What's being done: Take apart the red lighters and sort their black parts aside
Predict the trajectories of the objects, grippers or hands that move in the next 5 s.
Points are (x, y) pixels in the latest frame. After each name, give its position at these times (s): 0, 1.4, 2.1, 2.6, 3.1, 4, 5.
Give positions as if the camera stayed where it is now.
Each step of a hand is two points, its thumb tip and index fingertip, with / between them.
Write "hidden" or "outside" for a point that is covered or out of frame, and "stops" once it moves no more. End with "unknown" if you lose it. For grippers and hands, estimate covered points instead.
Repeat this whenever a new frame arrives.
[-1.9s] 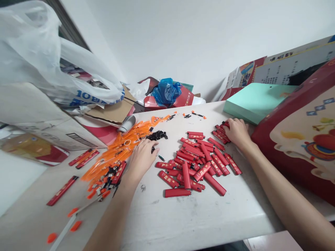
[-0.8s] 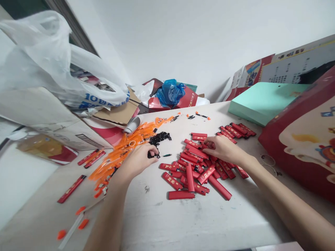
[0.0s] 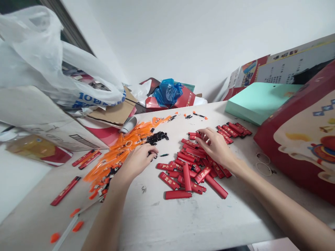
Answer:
red lighter with gold print: (196, 135) (190, 147) (188, 148) (187, 150) (190, 146) (229, 113) (199, 128)
left hand: (154, 153)/(158, 155) (180, 151)/(181, 146) (177, 150)/(181, 144) (175, 151)/(183, 146) (163, 139)/(165, 141) (153, 149)/(156, 149) (166, 149)/(167, 146)
right hand: (199, 139)/(197, 137) (189, 149)/(184, 150) (188, 154)/(182, 147) (188, 156)/(182, 148) (189, 151)/(182, 142) (227, 114)/(224, 107) (190, 130)/(193, 134)

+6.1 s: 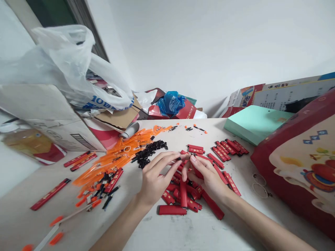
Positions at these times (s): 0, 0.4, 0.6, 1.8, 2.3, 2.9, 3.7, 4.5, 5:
red lighter with gold print: (194, 165) (194, 164) (194, 165) (190, 170) (189, 171) (191, 171) (198, 162) (189, 164) (190, 166)
left hand: (178, 163)/(182, 158) (177, 163)/(184, 158) (176, 164)/(184, 157) (185, 167)/(183, 166) (184, 167)/(184, 169) (187, 169)/(187, 169) (161, 160)/(163, 161) (180, 161)/(182, 158) (182, 164)/(182, 162)
right hand: (191, 157)/(178, 161) (191, 157)/(180, 165) (191, 156)/(180, 164) (189, 162)/(188, 172) (189, 164)/(189, 174) (192, 164)/(192, 176) (200, 155)/(201, 168) (188, 166)/(184, 164) (187, 168)/(183, 164)

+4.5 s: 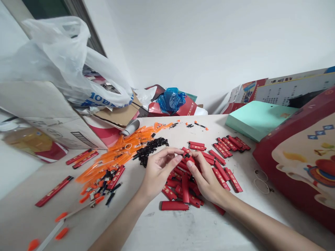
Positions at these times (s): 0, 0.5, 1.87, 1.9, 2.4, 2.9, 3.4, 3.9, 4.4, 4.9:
red lighter with gold print: (191, 161) (192, 162) (224, 138) (224, 138) (221, 144) (222, 145) (223, 147) (225, 150) stops
red lighter: (217, 157) (217, 157) (217, 157) (217, 157) (217, 157) (216, 152) (213, 143) (197, 148) stops
left hand: (181, 158)/(183, 154) (183, 161)/(184, 159) (174, 157)/(176, 152) (174, 157)/(176, 152) (177, 160)/(177, 157) (154, 160)/(156, 157) (154, 163)/(157, 165) (167, 151)/(170, 145) (163, 153)/(165, 152) (171, 154)/(170, 144)
right hand: (189, 163)/(185, 161) (189, 165)/(185, 160) (218, 137)/(219, 138) (219, 138)/(220, 139) (216, 145)/(214, 144) (214, 152)/(218, 155) (212, 137)/(215, 144) (200, 146)/(198, 147) (198, 148)/(192, 147) (197, 151)/(192, 144)

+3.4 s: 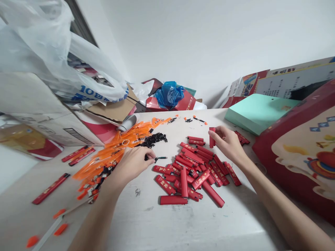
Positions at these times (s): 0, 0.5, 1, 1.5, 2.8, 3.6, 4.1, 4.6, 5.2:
red lighter: (212, 137) (194, 141) (193, 141) (192, 142) (191, 144) (192, 147) stops
small black plastic part: hidden hidden hidden hidden (169, 140) (177, 146) (179, 147) (180, 148) (181, 149)
left hand: (152, 159)/(155, 160) (165, 147)/(168, 140) (161, 148)/(163, 148) (169, 150)/(168, 139) (170, 144)/(169, 142) (176, 151)/(176, 145) (177, 151)/(178, 146) (179, 152)/(180, 146) (178, 153)/(178, 149)
right hand: (210, 132)/(214, 138) (198, 141)/(196, 141) (196, 143)/(191, 141) (196, 146)/(190, 139) (197, 142)/(194, 147) (194, 144)/(195, 156) (193, 147)/(197, 160) (193, 148)/(194, 158) (192, 148)/(189, 155)

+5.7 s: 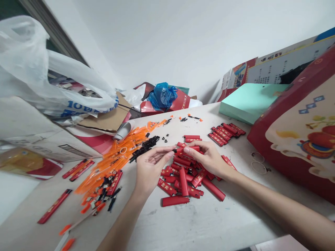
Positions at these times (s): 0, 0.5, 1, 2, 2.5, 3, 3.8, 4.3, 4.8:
red lighter: (188, 150) (188, 149) (186, 160) (185, 158) (186, 160) (186, 159) (201, 145) (195, 153) (191, 158)
small black plastic part: (175, 150) (174, 150) (176, 158) (176, 155) (175, 156) hidden hidden hidden hidden
left hand: (173, 153)/(172, 149) (173, 152)/(172, 146) (175, 158)/(176, 155) (178, 160)/(179, 154) (176, 161)/(178, 156) (182, 164)/(185, 150) (151, 157)/(157, 153) (156, 154)/(159, 154) (174, 155)/(177, 150)
right hand: (186, 149)/(183, 154) (186, 149)/(185, 155) (181, 163)/(183, 170) (182, 162)/(179, 162) (183, 164)/(179, 165) (182, 160)/(185, 166) (198, 136)/(202, 149) (196, 148)/(195, 158) (188, 151)/(188, 165)

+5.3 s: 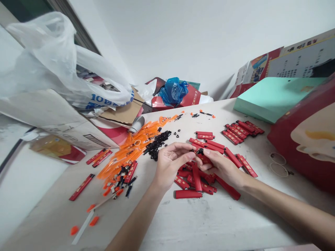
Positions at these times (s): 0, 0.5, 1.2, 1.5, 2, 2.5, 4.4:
left hand: (195, 155)/(192, 150) (199, 158)/(198, 153) (197, 156)/(198, 150) (196, 157)/(202, 152) stops
right hand: (203, 149)/(203, 166) (202, 149)/(205, 164) (202, 148)/(207, 166) (202, 147)/(202, 160) (202, 145)/(205, 159) (203, 145)/(205, 159) (207, 147)/(202, 165)

